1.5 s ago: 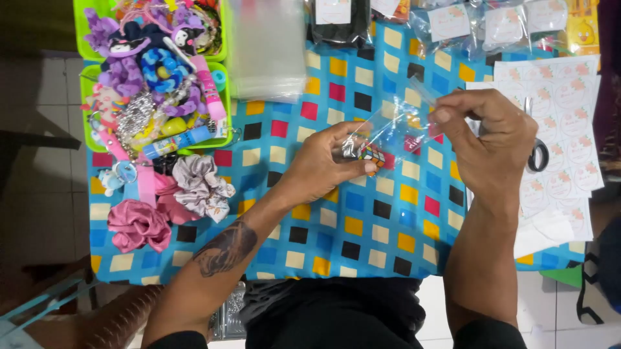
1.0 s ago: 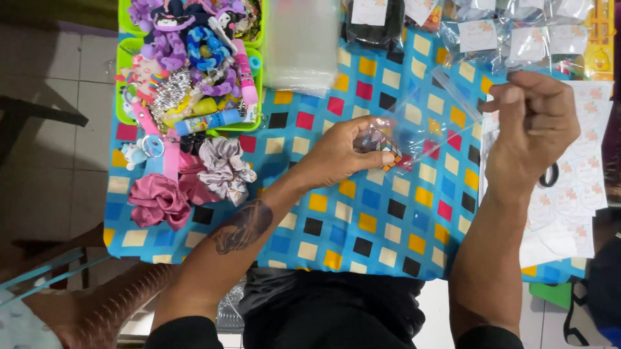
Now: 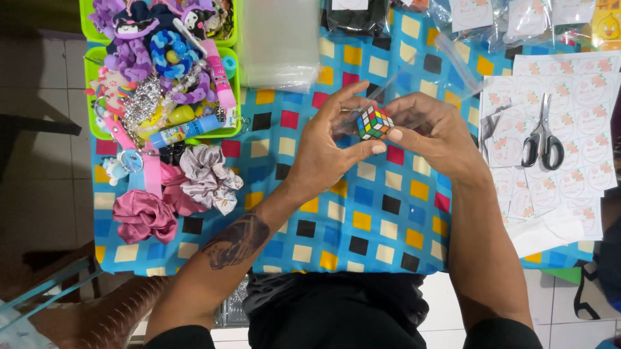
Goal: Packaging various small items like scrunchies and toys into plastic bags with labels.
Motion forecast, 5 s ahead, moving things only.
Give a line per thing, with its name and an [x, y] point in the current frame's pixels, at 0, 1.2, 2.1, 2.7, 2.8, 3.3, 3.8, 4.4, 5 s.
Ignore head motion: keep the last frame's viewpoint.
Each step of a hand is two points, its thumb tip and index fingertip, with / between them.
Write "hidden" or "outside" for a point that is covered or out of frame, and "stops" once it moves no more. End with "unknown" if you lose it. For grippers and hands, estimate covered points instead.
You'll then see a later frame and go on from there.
mini puzzle cube: [374, 123] [380, 127] [386, 127] [409, 119] [408, 123] [399, 125] [400, 126] [405, 130] [405, 129]
clear plastic bag: [412, 87] [410, 93] [416, 89] [444, 77] [443, 85] [419, 85] [423, 86] [442, 95] [434, 106]
square floral paper label: hidden hidden hidden hidden hidden [433, 42] [461, 37] [490, 52] [443, 99]
left hand: [386, 148]/[366, 82] [379, 138]/[380, 105] [385, 134]/[383, 108] [407, 128]/[400, 99] [405, 131]/[404, 105] [395, 133]/[397, 105] [398, 132]/[395, 104] [402, 136]/[402, 107] [401, 135]/[402, 102]
right hand: [385, 134]/[383, 112] [455, 90]/[452, 88] [514, 148]/[541, 136] [525, 151]/[534, 146] [539, 154]/[540, 152] [450, 30]/[457, 44] [480, 32]/[477, 42] [519, 44]/[498, 43] [449, 103]/[457, 84]

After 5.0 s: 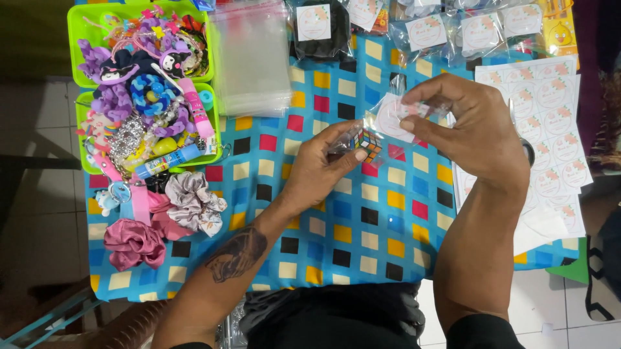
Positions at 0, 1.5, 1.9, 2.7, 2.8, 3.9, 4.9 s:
mini puzzle cube: [367, 146] [364, 150] hidden hidden hidden [346, 126] [350, 124]
clear plastic bag: [390, 124] [382, 128] [376, 133] [377, 106] [376, 105] [346, 120] [352, 121]
square floral paper label: [396, 117] [371, 136] [365, 141] [359, 137] [358, 136] [345, 138] [348, 133]
left hand: [363, 153]/[363, 122] [367, 160]/[362, 117] [366, 158]/[357, 112] [355, 145]/[347, 106] [354, 144]/[348, 107] [318, 114]/[323, 107] [323, 113]/[323, 110]
right hand: [402, 121]/[407, 103] [386, 126]/[382, 123] [380, 130]/[379, 127] [385, 124]/[385, 115] [384, 123]/[385, 116] [375, 112]/[375, 107] [383, 113]/[381, 113]

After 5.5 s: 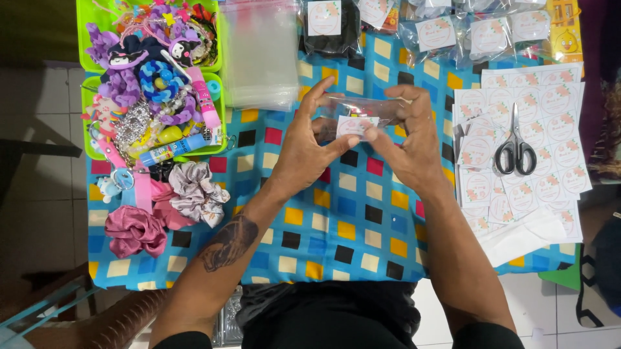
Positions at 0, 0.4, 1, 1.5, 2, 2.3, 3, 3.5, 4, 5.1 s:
clear plastic bag: [359, 116] [357, 116] [351, 113] [359, 106] [436, 72] [444, 73] stops
square floral paper label: [357, 128] [355, 120] [351, 114] [359, 106] [436, 71] [447, 71] [445, 72] stops
left hand: [359, 140]/[329, 77] [357, 136]/[337, 89] [354, 131]/[337, 103] [356, 132]/[329, 96] [349, 131]/[343, 101] [351, 134]/[349, 106] [353, 138]/[355, 114] [352, 137]/[356, 123] [341, 153]/[347, 157] [340, 146]/[345, 129]
right hand: [365, 129]/[390, 91] [354, 141]/[382, 74] [362, 130]/[373, 88] [373, 118]/[386, 88] [449, 74]/[460, 69] [458, 78]/[480, 71] [447, 85]/[447, 74] [366, 108]/[364, 100] [282, 81]/[286, 85] [393, 130]/[393, 99]

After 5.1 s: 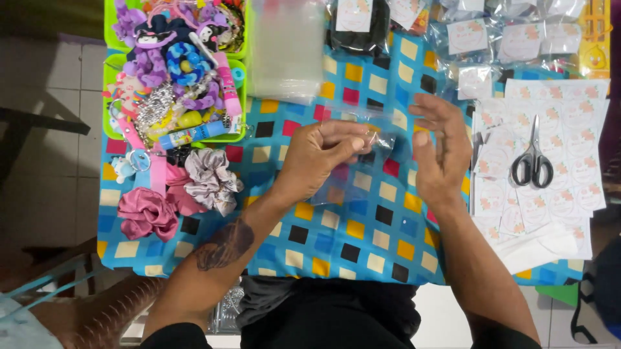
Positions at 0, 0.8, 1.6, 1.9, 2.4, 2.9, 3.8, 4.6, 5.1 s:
clear plastic bag: [351, 155] [362, 167] [356, 192] [360, 197] [360, 188] [358, 198] [364, 200] [368, 198] [379, 187]
blue scrunchie with white bunny charm: [186, 63] [186, 63] [186, 63] [186, 63] [186, 63] [186, 63] [378, 72] [408, 111] [408, 131]
left hand: [362, 142]/[368, 126] [372, 171]/[372, 140] [378, 173]/[371, 173] [372, 167]/[372, 172] [367, 156]/[360, 166] [354, 157]/[342, 165] [378, 162]/[374, 171] [379, 166]/[381, 170] [378, 163]/[379, 165]
right hand: [421, 130]/[422, 99] [392, 152]/[392, 143] [387, 184]/[384, 192] [390, 176]/[380, 181] [389, 119]/[390, 114] [183, 88]/[183, 39] [371, 81]/[376, 58] [409, 113]/[420, 96] [415, 126]/[414, 119]

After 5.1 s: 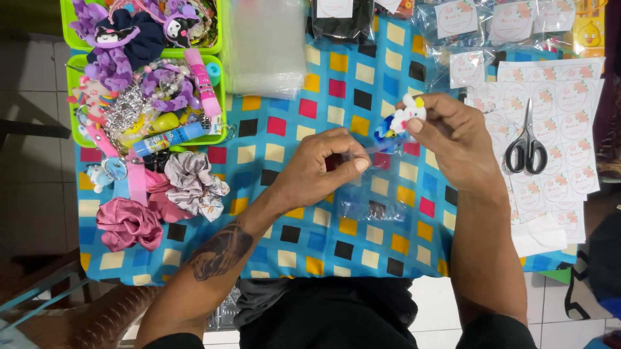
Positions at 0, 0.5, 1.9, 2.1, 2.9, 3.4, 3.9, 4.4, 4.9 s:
clear plastic bag: [371, 186] [356, 188] [351, 177] [352, 180] [355, 176] [351, 176] [357, 163] [360, 153] [364, 151]
blue scrunchie with white bunny charm: [399, 124] [387, 147] [367, 153] [367, 155] [362, 158] [357, 164] [363, 151] [364, 143] [370, 144]
left hand: [368, 161]/[369, 163] [365, 149]/[362, 153] [373, 160]/[372, 149] [374, 160]/[374, 149] [371, 158]/[370, 155] [367, 158]/[369, 144] [365, 171]/[367, 127] [362, 156]/[361, 111] [357, 149]/[364, 118]
right hand: [405, 120]/[404, 112] [399, 143]/[393, 121] [371, 149]/[376, 124] [372, 149]/[373, 125] [374, 140]/[373, 133] [366, 147]/[372, 134] [377, 135]/[384, 121] [379, 143]/[383, 130] [388, 138]/[391, 129]

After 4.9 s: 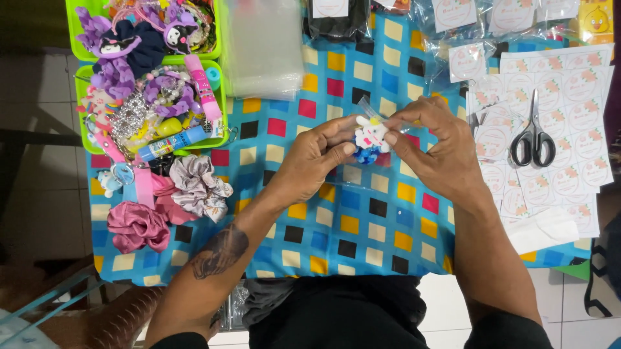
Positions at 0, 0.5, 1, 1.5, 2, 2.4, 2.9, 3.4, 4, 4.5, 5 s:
clear plastic bag: [363, 147] [361, 156] [356, 170] [350, 167] [353, 165] [366, 160] [381, 143] [381, 136] [393, 128] [383, 125] [386, 126]
blue scrunchie with white bunny charm: [370, 141] [372, 152] [361, 168] [347, 181] [350, 180] [356, 173] [366, 159] [360, 165] [365, 163] stops
left hand: [356, 145]/[362, 114] [352, 139]/[364, 113] [355, 143]/[364, 123] [355, 143]/[363, 125] [354, 141]/[365, 122] [366, 174]/[371, 138] [372, 176]/[371, 116] [372, 176]/[371, 127] [371, 162]/[375, 142] stops
right hand: [386, 134]/[389, 124] [383, 138]/[375, 129] [366, 152]/[365, 148] [369, 150]/[368, 151] [369, 150]/[369, 143] [376, 144]/[381, 139] [388, 153]/[392, 141] [414, 124]/[424, 119] [534, 69]/[514, 53] [484, 145]/[501, 118] [500, 134]/[512, 129]

